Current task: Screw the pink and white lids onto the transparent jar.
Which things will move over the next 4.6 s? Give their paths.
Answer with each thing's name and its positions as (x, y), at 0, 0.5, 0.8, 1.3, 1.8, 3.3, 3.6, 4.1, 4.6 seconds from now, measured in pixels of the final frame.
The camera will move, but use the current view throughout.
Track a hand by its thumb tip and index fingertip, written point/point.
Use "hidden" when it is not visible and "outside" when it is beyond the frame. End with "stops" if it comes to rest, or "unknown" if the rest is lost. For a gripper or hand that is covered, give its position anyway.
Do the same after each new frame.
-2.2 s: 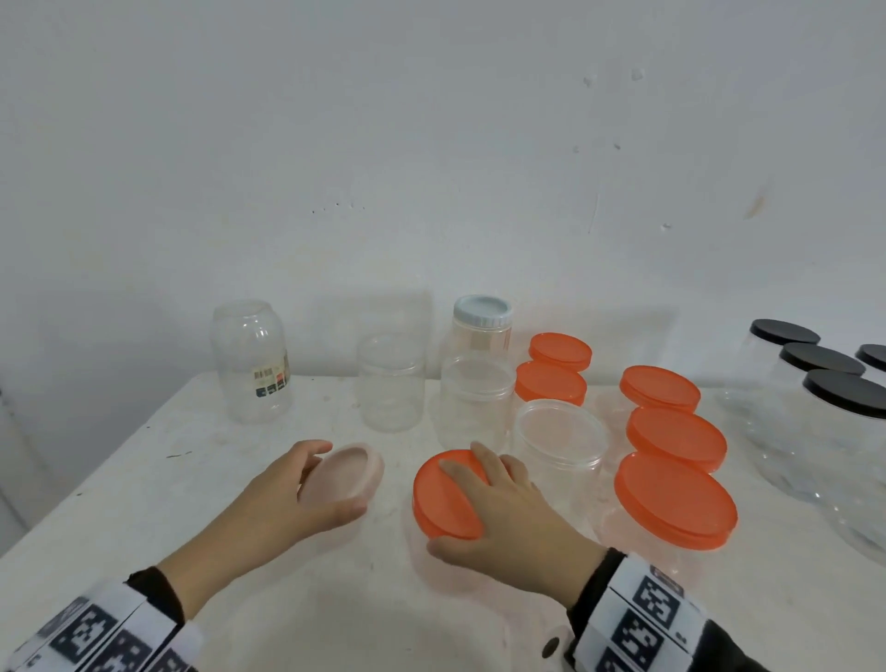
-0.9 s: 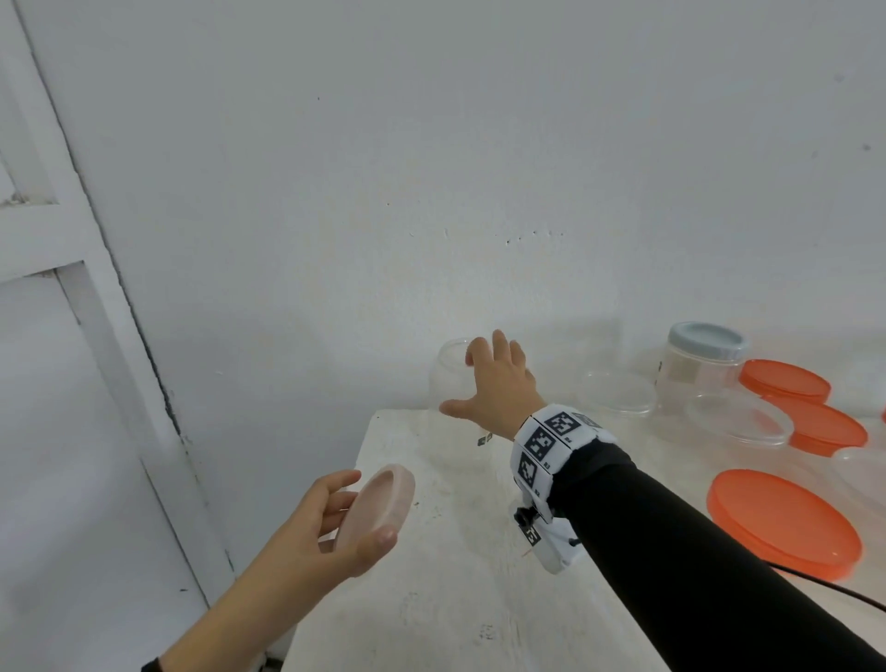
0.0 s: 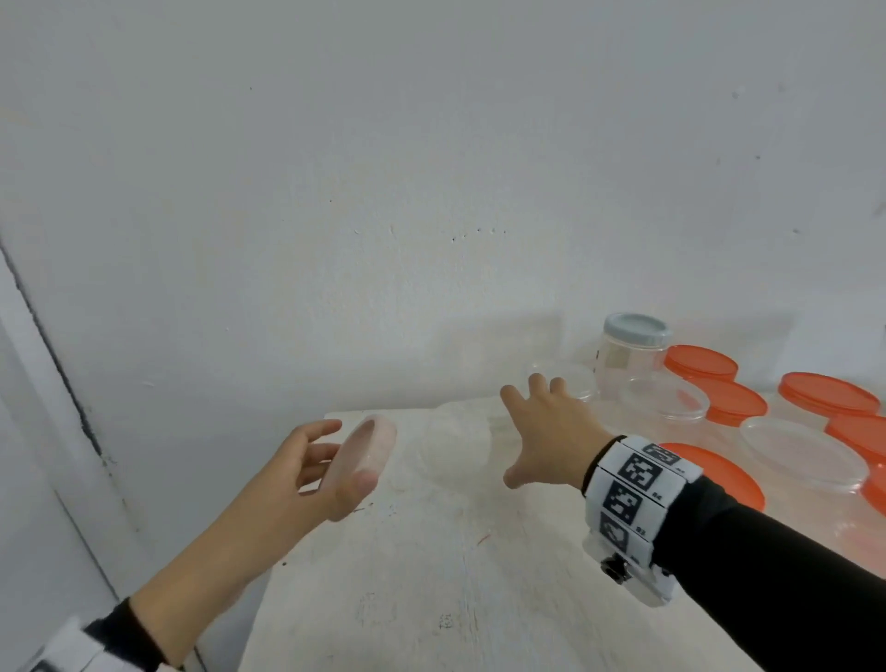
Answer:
pink lid: (360, 459) (439, 392) (483, 400) (548, 432) (569, 440) (554, 445) (554, 448) stops
clear jar with label: (473, 443) (533, 449) (527, 505) (544, 519) stops
left hand: (369, 473)/(346, 414) (454, 403)/(420, 347) (504, 415)/(464, 353) (601, 479)/(527, 364) (610, 487)/(553, 374) (575, 533)/(540, 435) stops
right hand: (499, 476)/(507, 400) (560, 520)/(548, 475) (548, 595)/(552, 503) (556, 559)/(570, 445) (534, 538)/(567, 443) (554, 483)/(497, 410) (578, 488)/(494, 428) (543, 493)/(493, 418) (536, 481)/(487, 421)

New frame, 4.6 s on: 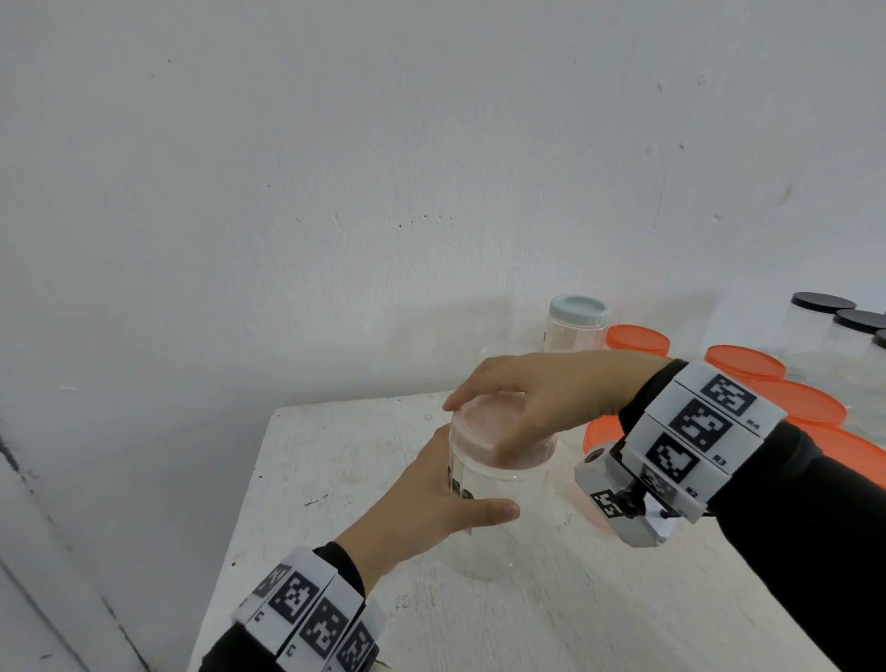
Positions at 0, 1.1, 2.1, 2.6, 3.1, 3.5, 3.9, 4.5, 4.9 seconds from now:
pink lid: (498, 428) (500, 427) (502, 429) (516, 421) (498, 420) (447, 409) (357, 329) (348, 308) (363, 314)
clear jar with label: (494, 499) (496, 500) (500, 498) (520, 504) (506, 498) (455, 474) (372, 389) (356, 346) (366, 353)
jar with pale blue-white lid: (576, 327) (576, 327) (576, 327) (576, 330) (566, 329) (570, 324) (529, 249) (424, 334) (420, 340)
left hand: (523, 504)/(490, 414) (522, 504)/(491, 417) (522, 503)/(491, 406) (569, 428)/(493, 349) (546, 433)/(482, 394) (489, 421)/(449, 369) (381, 354)/(360, 297) (367, 324)/(337, 283) (381, 328)/(355, 307)
right hand: (481, 456)/(434, 403) (471, 449)/(452, 395) (495, 408)/(482, 355) (564, 322)/(572, 292) (558, 323)/(570, 291) (568, 320)/(590, 286) (507, 247)/(542, 205) (396, 323)/(431, 298) (392, 323)/(425, 308)

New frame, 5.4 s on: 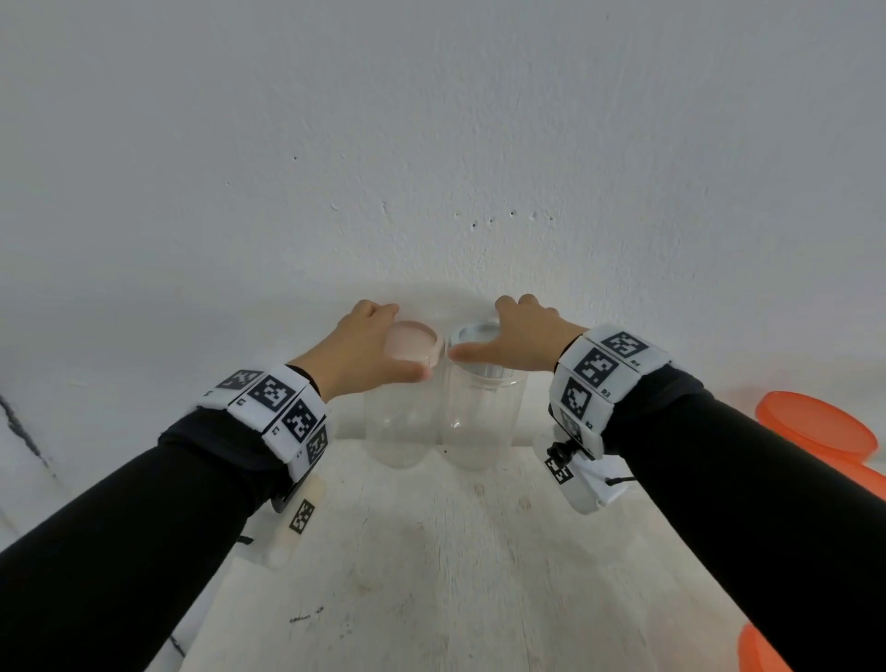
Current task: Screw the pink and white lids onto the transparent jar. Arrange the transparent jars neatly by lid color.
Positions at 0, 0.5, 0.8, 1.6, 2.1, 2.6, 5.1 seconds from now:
small jar with clear lid: (637, 509) (637, 509) (637, 509) (612, 432) (590, 426) (591, 426) (648, 437)
small jar with clear lid: (810, 555) (810, 555) (810, 555) (713, 450) (669, 427) (663, 428) (750, 439)
orange-lidded jar: (755, 650) (755, 650) (755, 650) (755, 650) (755, 650) (755, 650) outside
left hand: (430, 368)/(395, 302) (538, 380)/(536, 319) (636, 468)/(608, 387) (627, 427)/(576, 380) (614, 416)/(566, 362) (609, 409)/(567, 374) outside
right hand: (450, 350)/(498, 310) (666, 369)/(666, 317) (777, 528)/(744, 434) (688, 458)/(678, 400) (639, 422)/(644, 376) (638, 417)/(644, 381) outside

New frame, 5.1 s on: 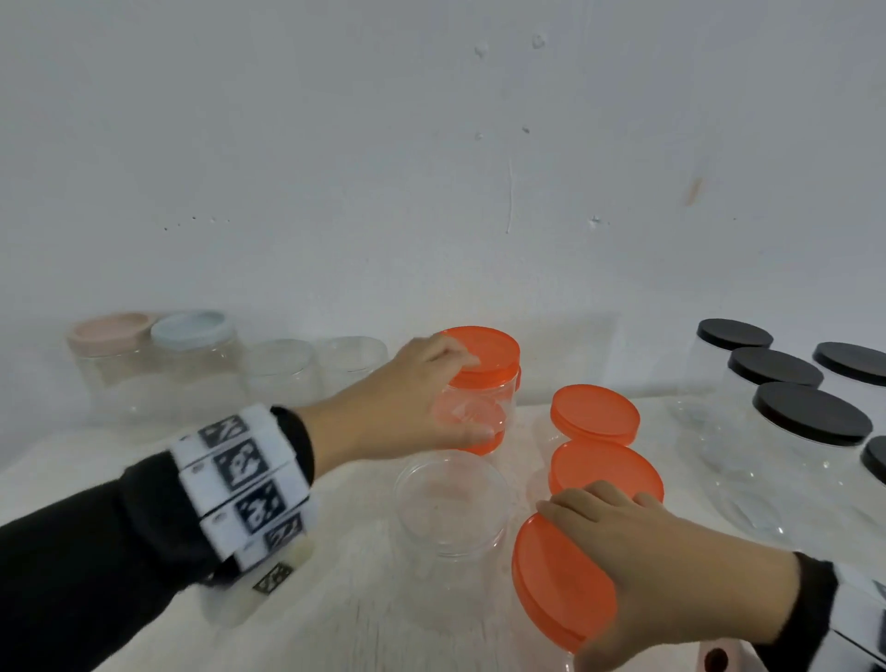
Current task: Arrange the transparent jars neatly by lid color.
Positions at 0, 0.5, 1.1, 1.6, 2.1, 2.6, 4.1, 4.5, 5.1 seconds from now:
large jar with clear lid: (450, 538) (430, 520) (306, 295) (308, 309) stops
orange-lidded jar: (478, 384) (470, 380) (470, 380) (470, 380) (470, 380) (474, 382) (442, 366) (433, 360) (425, 350)
orange-lidded jar: (472, 442) (472, 442) (472, 442) (472, 442) (472, 442) (464, 455) (440, 437) (434, 428) (428, 415)
orange-lidded jar: (574, 599) (551, 579) (473, 526) (467, 522) (470, 530) (481, 533) (527, 330) (495, 333) (491, 334)
left hand: (496, 439)/(486, 356) (429, 555)/(425, 421) (330, 280)/(282, 243) (333, 289)/(285, 256) (445, 410)/(425, 325) (474, 453)/(449, 367) (458, 427)/(438, 361) (452, 412)/(412, 369) (440, 396)/(387, 362)
right hand: (552, 577)/(500, 428) (529, 640)/(511, 482) (430, 569)/(450, 449) (425, 564)/(446, 435) (437, 573)/(460, 435) (448, 578)/(476, 450) (494, 325)/(525, 275) (466, 322)/(503, 292) (484, 345)/(519, 314)

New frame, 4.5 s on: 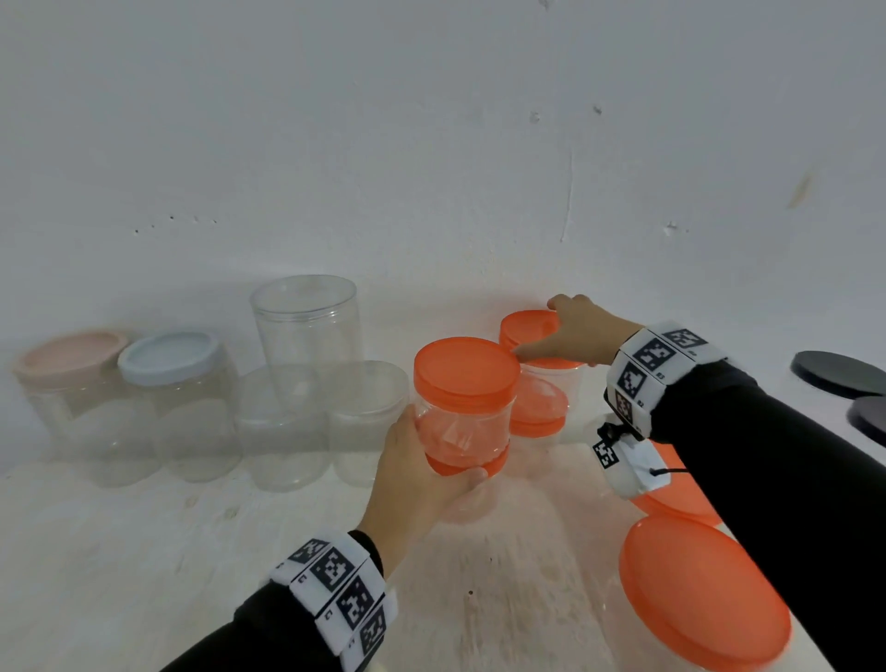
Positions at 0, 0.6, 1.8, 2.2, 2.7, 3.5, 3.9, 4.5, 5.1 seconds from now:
orange-lidded jar: (465, 398) (455, 382) (459, 370) stops
orange-lidded jar: (464, 478) (455, 458) (458, 437) (478, 433) stops
orange-lidded jar: (671, 492) (671, 492) (671, 492) (671, 492) (690, 492) (646, 425) (620, 416) (635, 426) (635, 426)
orange-lidded jar: (695, 607) (695, 607) (695, 607) (723, 636) (726, 617) (612, 550) (607, 543) (602, 549) (741, 379)
left hand: (492, 472)/(440, 408) (475, 445)/(409, 398) (481, 428)/(439, 379) (708, 633)/(636, 477) outside/(628, 485) (639, 599)/(530, 452) (634, 593)/(529, 451) (629, 605)/(544, 460) (753, 398)/(665, 307)
right hand: (508, 354)/(551, 312) (530, 384)/(570, 340) (615, 394)/(653, 329) (658, 484)/(679, 416) (657, 510)/(671, 449) (612, 439)/(658, 388) (592, 428)/(633, 380) (757, 430)/(776, 347) outside

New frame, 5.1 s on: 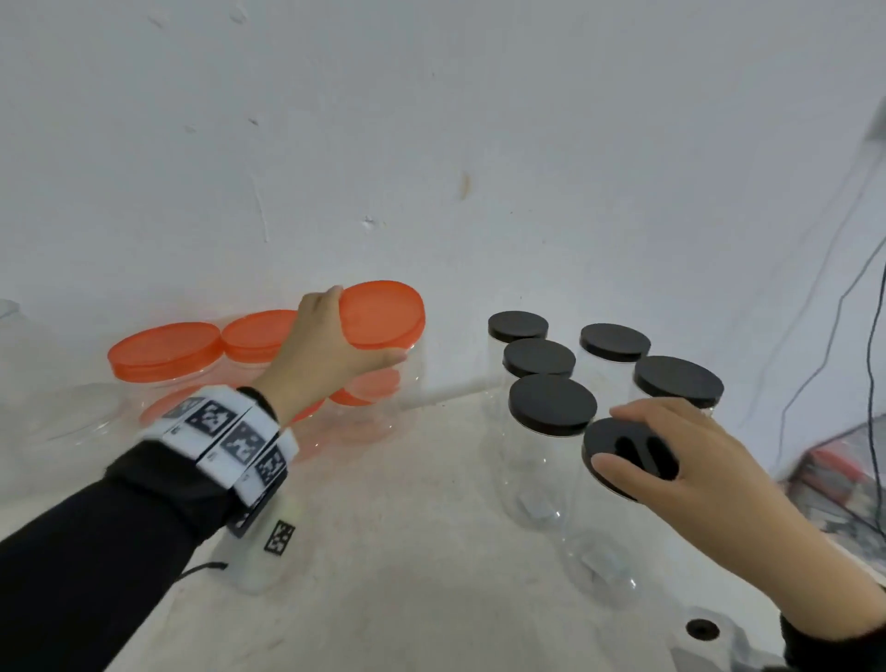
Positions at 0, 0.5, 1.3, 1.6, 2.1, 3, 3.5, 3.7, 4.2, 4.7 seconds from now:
orange-lidded jar: (379, 339) (377, 337) (365, 336) (362, 337) stops
tall black-lidded jar: (615, 515) (618, 514) (619, 514) (618, 514) (620, 511) (451, 410) (426, 361) stops
tall black-lidded jar: (544, 454) (544, 454) (544, 454) (544, 454) (551, 452) (348, 428) (312, 445) (310, 443) (309, 439) (320, 442)
tall black-lidded jar: (534, 376) (534, 376) (534, 376) (534, 376) (534, 376) (534, 376) (534, 376) (534, 376) (534, 376) (526, 402)
left hand: (404, 354)/(347, 289) (406, 338)/(345, 303) (383, 334)/(353, 316) (382, 337)/(355, 308) (583, 433)/(541, 368) (369, 395)/(334, 343) (332, 412)/(298, 364) (333, 414)/(296, 363) (333, 413)/(299, 365) (346, 401)/(294, 365)
right hand: (596, 461)/(598, 420) (606, 490)/(599, 436) (607, 496)/(604, 439) (606, 495)/(602, 438) (611, 487)/(610, 432) (432, 389)/(452, 346) (409, 339)/(435, 317) (407, 332)/(432, 317) (405, 325)/(434, 304) (503, 372)/(537, 343)

